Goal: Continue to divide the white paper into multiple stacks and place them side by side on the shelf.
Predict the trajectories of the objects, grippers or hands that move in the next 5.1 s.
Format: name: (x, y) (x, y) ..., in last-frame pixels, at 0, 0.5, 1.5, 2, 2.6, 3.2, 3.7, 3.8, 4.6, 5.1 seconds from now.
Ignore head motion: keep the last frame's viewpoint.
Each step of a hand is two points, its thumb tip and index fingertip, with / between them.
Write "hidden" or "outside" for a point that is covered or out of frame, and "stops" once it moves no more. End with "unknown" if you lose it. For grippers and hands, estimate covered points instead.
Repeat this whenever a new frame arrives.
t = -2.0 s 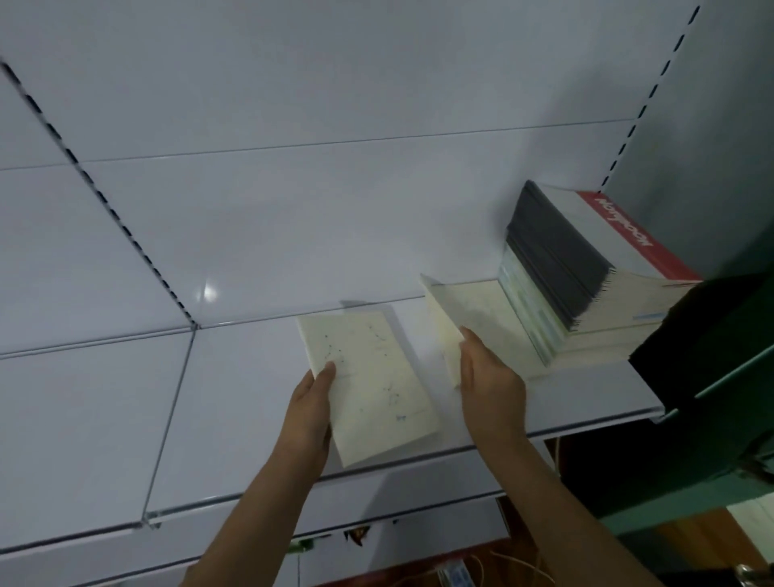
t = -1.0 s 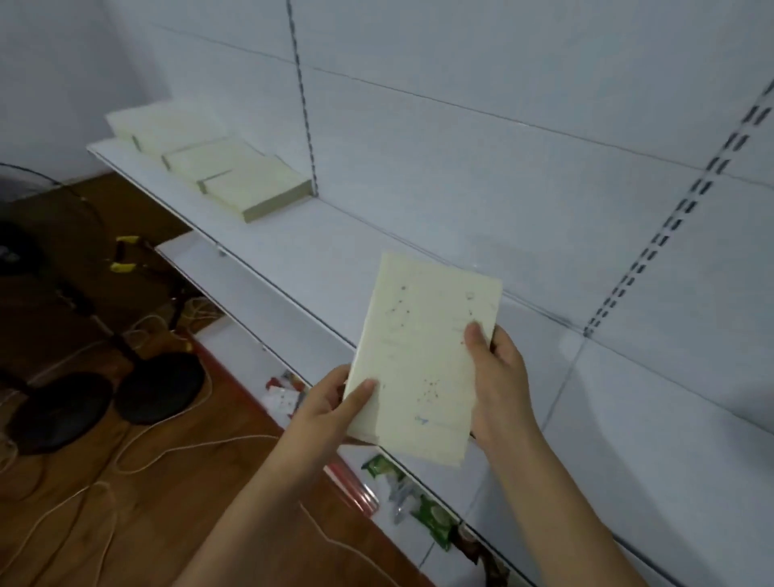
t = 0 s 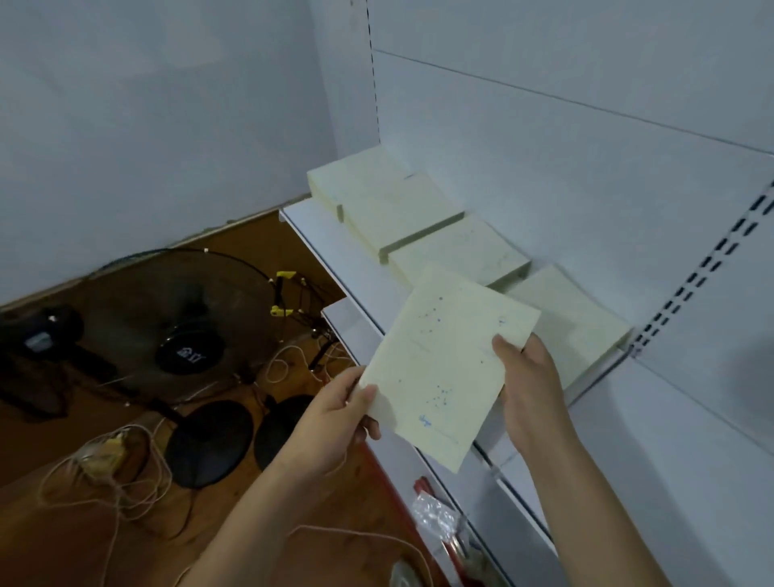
cream paper booklets with blue specks: (447, 363) (446, 256) (454, 257) stops
left hand: (373, 384)/(386, 373) (383, 249)/(393, 236) (417, 242)/(437, 200) outside unknown
right hand: (494, 337)/(491, 322) (486, 245)/(486, 230) (499, 214)/(540, 212) unknown

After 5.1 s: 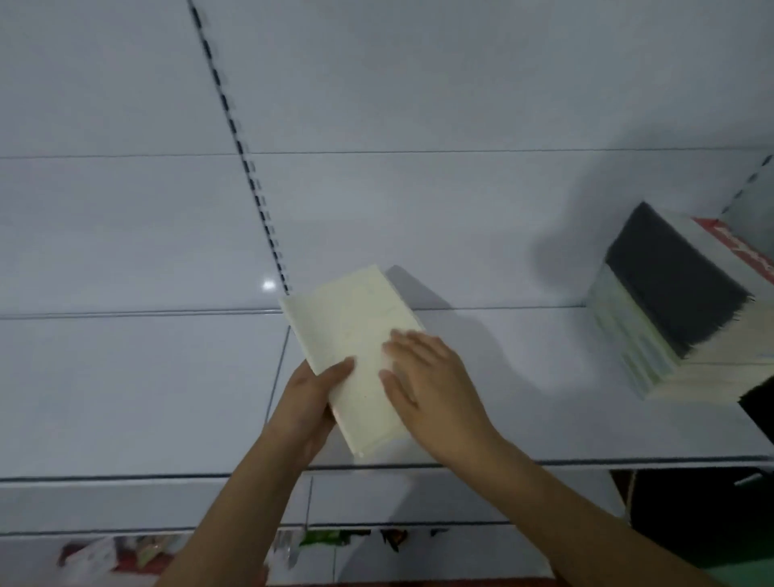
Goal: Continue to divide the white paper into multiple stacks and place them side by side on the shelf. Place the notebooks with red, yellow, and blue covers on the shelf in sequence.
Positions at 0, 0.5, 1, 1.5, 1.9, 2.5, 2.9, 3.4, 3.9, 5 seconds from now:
plain cream paper booklets: (359, 353) (43, 435) outside outside outside outside stops
red-banded notebooks: (720, 248) (720, 248) (720, 248) (720, 248) (720, 248) (720, 248) (720, 248) (720, 248) (720, 248) (646, 272)
left hand: (354, 363)/(355, 347) outside outside outside outside outside outside outside/(315, 497) (545, 437)/(550, 383) (637, 264)/(658, 253)
right hand: (383, 369)/(384, 348) (52, 365)/(56, 373) outside outside outside outside outside (288, 463)/(440, 391) (673, 288)/(755, 249) (674, 337)/(748, 276)

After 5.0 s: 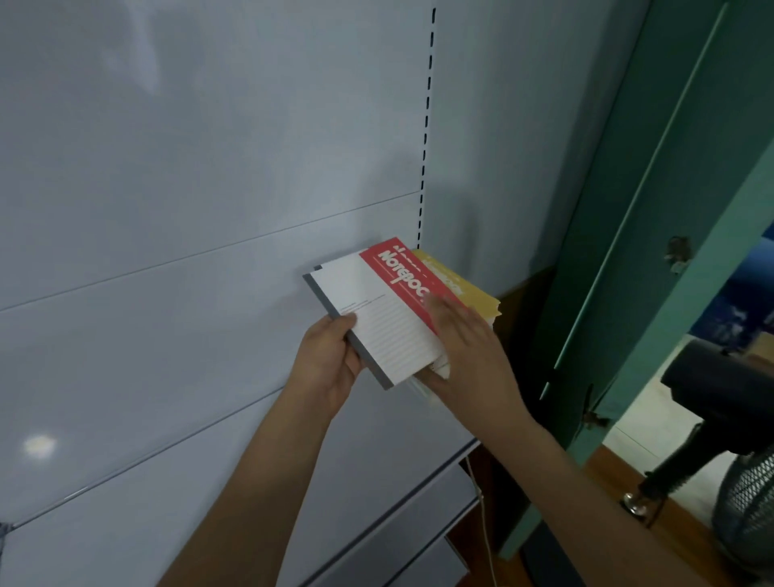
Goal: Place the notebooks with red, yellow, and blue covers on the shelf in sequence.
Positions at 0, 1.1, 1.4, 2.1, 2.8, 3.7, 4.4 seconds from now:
red-banded notebooks: (385, 309) outside outside hidden hidden hidden hidden
left hand: (358, 318)/(368, 304) outside outside unknown
right hand: (405, 368)/(427, 302) (69, 517)/(60, 532) outside outside outside unknown

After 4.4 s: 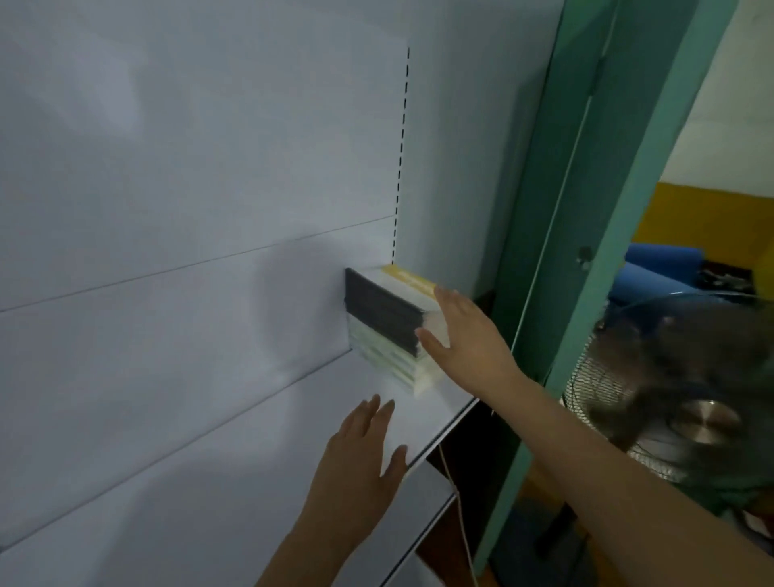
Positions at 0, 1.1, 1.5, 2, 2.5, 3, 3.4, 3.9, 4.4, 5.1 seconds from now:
yellow-banded notebooks: (399, 284) (322, 358) (313, 344) (261, 458) outside hidden outside hidden hidden hidden
left hand: (402, 436)/(388, 388) (321, 355)/(323, 344) (312, 338)/(320, 335) (236, 465)/(232, 454) outside unknown
right hand: (417, 326)/(437, 287) (420, 307)/(418, 304) (345, 399)/(331, 378) (283, 392)/(267, 409) outside unknown

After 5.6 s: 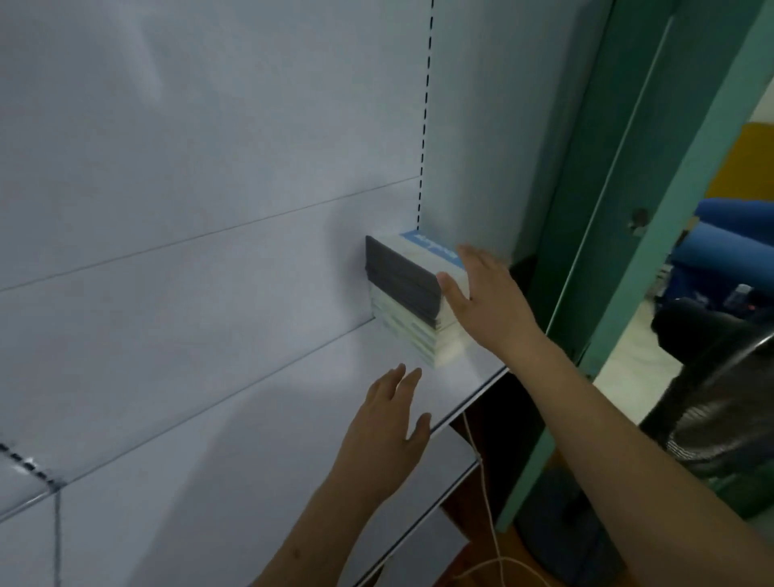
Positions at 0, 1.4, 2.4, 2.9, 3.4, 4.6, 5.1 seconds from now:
blue-banded notebooks: (421, 252) (352, 342) (268, 431) outside outside outside outside
left hand: (429, 407)/(417, 358) (333, 315)/(341, 317) (230, 484)/(233, 480) outside outside outside (229, 491)/(224, 432)
right hand: (440, 272)/(455, 248) (440, 261)/(437, 268) (287, 378)/(283, 398) outside outside outside (216, 311)/(258, 273)

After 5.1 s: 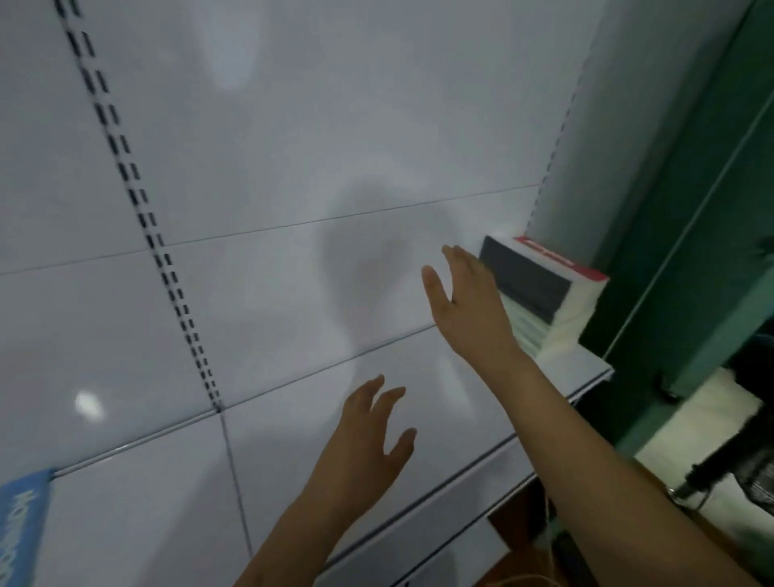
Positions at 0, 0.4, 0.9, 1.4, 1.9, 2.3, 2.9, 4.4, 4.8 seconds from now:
red-banded notebooks: (547, 259) (547, 259) (472, 282) (454, 327) (470, 319) (382, 370) outside outside hidden
left hand: (416, 422)/(406, 375) (523, 367)/(512, 333) (493, 281)/(489, 276) (463, 314)/(460, 312) (460, 298)/(466, 302) (383, 379)/(364, 369) outside outside outside
right hand: (426, 270)/(446, 245) (538, 267)/(551, 256) (515, 316)/(508, 302) (564, 269)/(560, 285) (554, 279)/(546, 267) (419, 336)/(407, 313) outside outside outside

